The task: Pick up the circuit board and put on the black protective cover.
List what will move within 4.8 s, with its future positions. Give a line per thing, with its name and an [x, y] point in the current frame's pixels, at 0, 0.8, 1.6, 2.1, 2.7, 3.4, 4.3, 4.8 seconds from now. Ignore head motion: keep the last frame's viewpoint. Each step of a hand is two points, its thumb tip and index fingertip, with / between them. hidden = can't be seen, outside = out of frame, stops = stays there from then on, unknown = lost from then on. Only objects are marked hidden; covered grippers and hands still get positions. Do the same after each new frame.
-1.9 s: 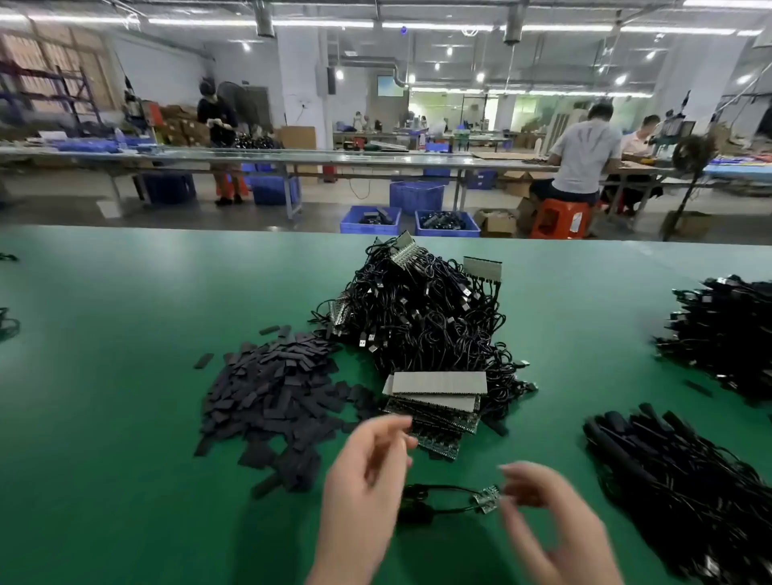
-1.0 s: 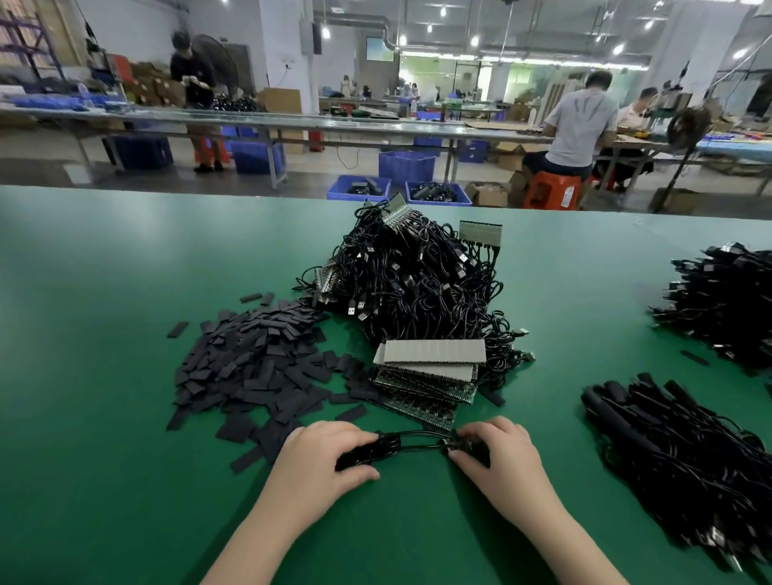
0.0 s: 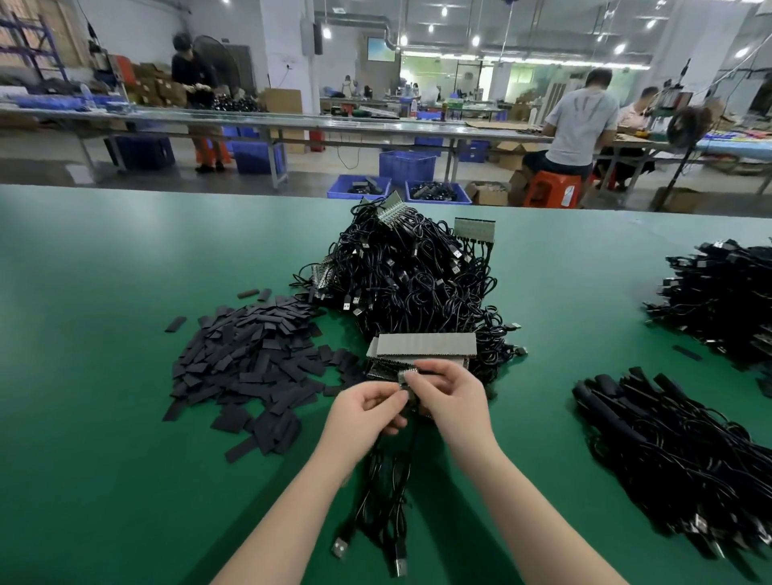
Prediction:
black USB cable with small circuit board: [398, 489] [388, 538] [387, 542] [385, 537] [396, 524] [356, 553] [279, 450] [296, 456]
black USB cable with small circuit board: [372, 482] [359, 524] [360, 525] [357, 525] [299, 505] [210, 506] stops
left hand: [402, 398]/[404, 393] [395, 418]/[398, 403] [394, 419]/[396, 411] [393, 413]/[388, 407] [341, 383]/[349, 377] [386, 396]/[398, 394] [381, 398]/[387, 383] [398, 431]/[403, 412]
right hand: [404, 375]/[412, 366] [400, 409]/[402, 405] [400, 414]/[402, 408] [411, 408]/[412, 412] [433, 398]/[428, 391] [382, 405]/[387, 400] [380, 408]/[383, 412] [423, 417]/[426, 413]

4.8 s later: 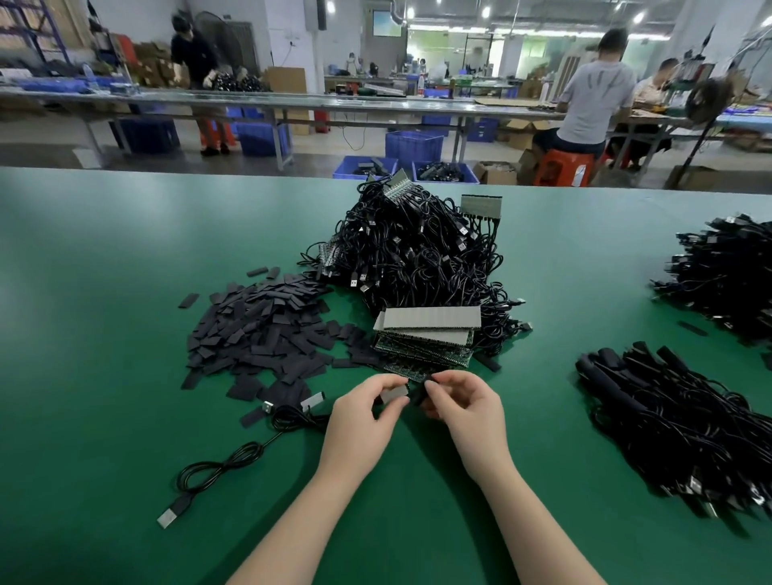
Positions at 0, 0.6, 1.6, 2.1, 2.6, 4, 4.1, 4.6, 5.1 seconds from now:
left hand: [404, 399]/[409, 381] [404, 405]/[412, 383] [410, 403]/[411, 388] [410, 404]/[414, 388] [412, 404]/[415, 388] [406, 408]/[408, 397] stops
right hand: [428, 387]/[432, 383] [413, 398]/[416, 380] [421, 394]/[424, 388] [420, 394]/[423, 390] [417, 398]/[421, 391] [417, 395]/[418, 392] [415, 396]/[417, 394] [421, 396]/[419, 374] [422, 393]/[421, 384]

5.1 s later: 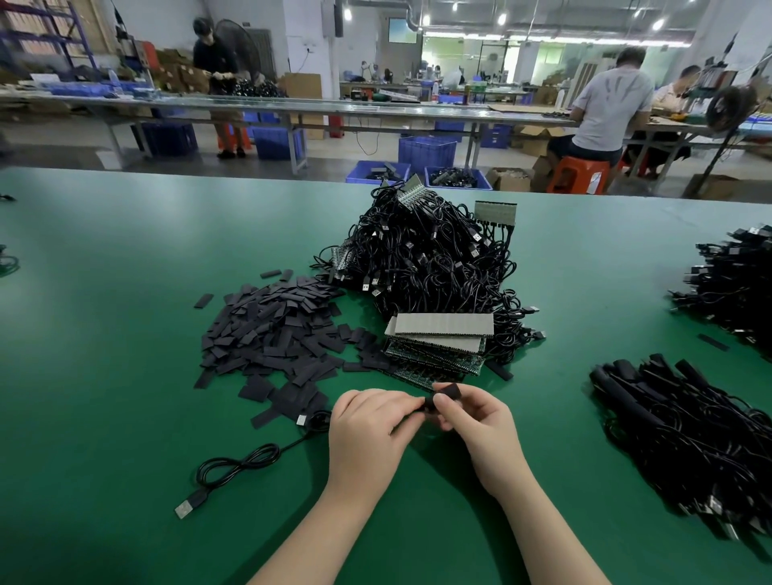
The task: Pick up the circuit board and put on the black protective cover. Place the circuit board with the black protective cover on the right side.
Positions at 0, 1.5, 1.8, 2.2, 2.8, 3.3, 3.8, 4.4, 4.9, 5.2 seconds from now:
black USB cable with small circuit board: [320, 422] [324, 415] [322, 416] [318, 411] [326, 409] [325, 408] [420, 405] [677, 406] hidden hidden
black protective sleeve: [446, 394] [449, 390] [446, 389] [434, 387] [441, 387] [441, 390] [452, 386] [665, 367] hidden hidden
left hand: [422, 414]/[423, 402] [425, 405]/[421, 404] [423, 404]/[422, 400] [413, 402]/[415, 393] [419, 411]/[426, 396] [416, 404]/[422, 399] [422, 414]/[423, 398] [401, 416]/[419, 400] [403, 405]/[419, 387] [351, 386]/[367, 364]
right hand: [433, 399]/[432, 390] [433, 393]/[433, 410] [431, 395]/[430, 413] [427, 401]/[446, 361] [433, 400]/[441, 368] [420, 402]/[420, 403] [441, 394]/[432, 400] [687, 379]/[679, 386] [634, 380]/[645, 365] [421, 422]/[429, 391]

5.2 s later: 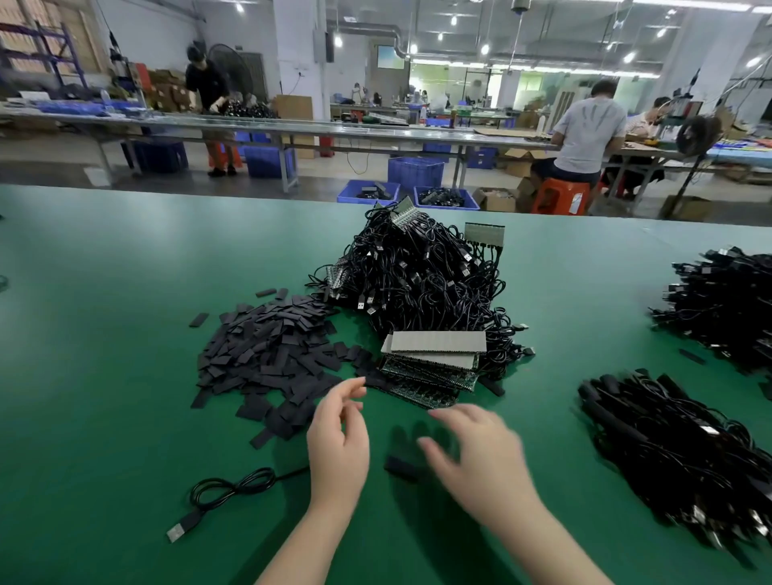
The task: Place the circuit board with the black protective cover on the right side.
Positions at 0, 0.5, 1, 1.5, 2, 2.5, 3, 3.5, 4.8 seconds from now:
black USB cable with small circuit board: [241, 486] [213, 488] [307, 450] [310, 445] stops
black protective sleeve: [403, 468] [422, 445] [445, 411] [437, 417] [437, 419] [437, 424] [432, 425] [444, 422] [433, 427]
left hand: [350, 404]/[366, 382] [338, 455]/[344, 432] [404, 411]/[403, 409] [404, 418]/[408, 399] [425, 439]/[429, 422] [423, 438]/[423, 411] [416, 436]/[422, 421] [414, 436]/[416, 420] [409, 437]/[415, 417]
right hand: [418, 438]/[426, 408] [407, 450]/[414, 427] [437, 415]/[445, 415] [427, 424]/[432, 407] [425, 424]/[430, 408] [426, 425]/[432, 403] [419, 433]/[423, 413] [431, 422]/[433, 418] [420, 428]/[424, 427]

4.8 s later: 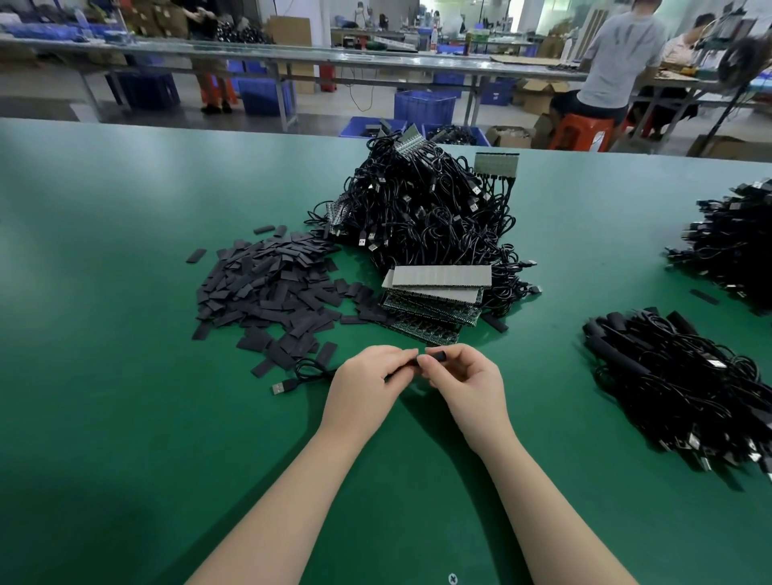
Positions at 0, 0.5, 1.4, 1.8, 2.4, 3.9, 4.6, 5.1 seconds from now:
black protective sleeve: [433, 357] [439, 355] [439, 353] [440, 352] [442, 351] [448, 352] [441, 354] [437, 348]
right hand: [420, 359]/[424, 358] [426, 359]/[429, 354] [428, 355]/[428, 352] [431, 354]/[426, 354] [431, 350]/[428, 359] [429, 359]/[429, 351] [420, 365]/[420, 360] [430, 358]/[439, 326]

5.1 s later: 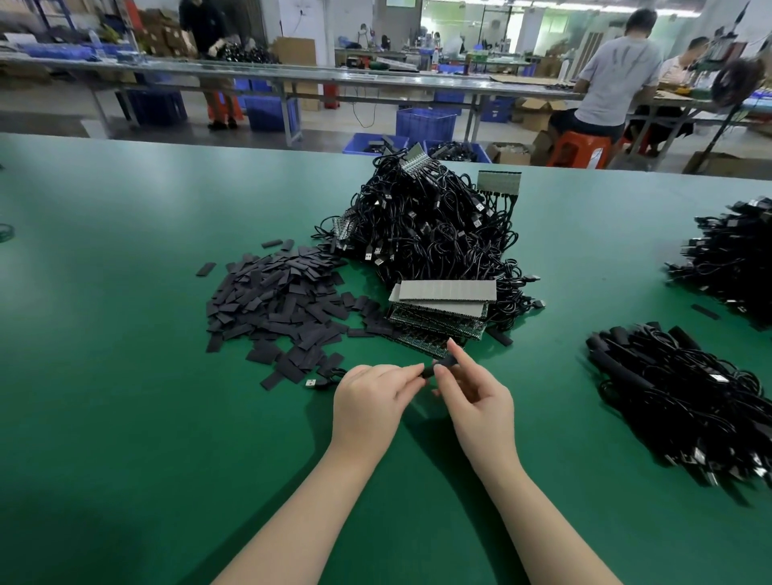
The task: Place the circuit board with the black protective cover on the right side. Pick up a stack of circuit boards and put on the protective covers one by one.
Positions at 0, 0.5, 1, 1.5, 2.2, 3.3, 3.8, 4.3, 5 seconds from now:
black USB cable with small circuit board: [330, 378] [336, 379] [440, 376] [705, 387] hidden hidden hidden hidden hidden
black protective sleeve: [444, 362] [446, 360] [472, 349] [686, 339] hidden hidden hidden hidden hidden
circuit board panel with attached cables: [448, 289] [448, 289] [448, 289] [448, 289] [443, 291] [520, 198] [402, 348] [433, 358] [437, 362]
left hand: [419, 381]/[417, 369] [417, 378]/[424, 361] [421, 377]/[426, 364] [414, 379]/[427, 366] [415, 379]/[427, 369] [362, 321]/[371, 305] [372, 278]/[391, 309] [442, 372]/[436, 345] [448, 371]/[442, 367]
right hand: [437, 372]/[446, 340] [427, 373]/[431, 399] [471, 351]/[462, 350] [702, 356]/[713, 369] [458, 300]/[459, 281] [570, 168]/[562, 180] [420, 325]/[420, 337] [436, 361]/[441, 354] [446, 364]/[448, 370]

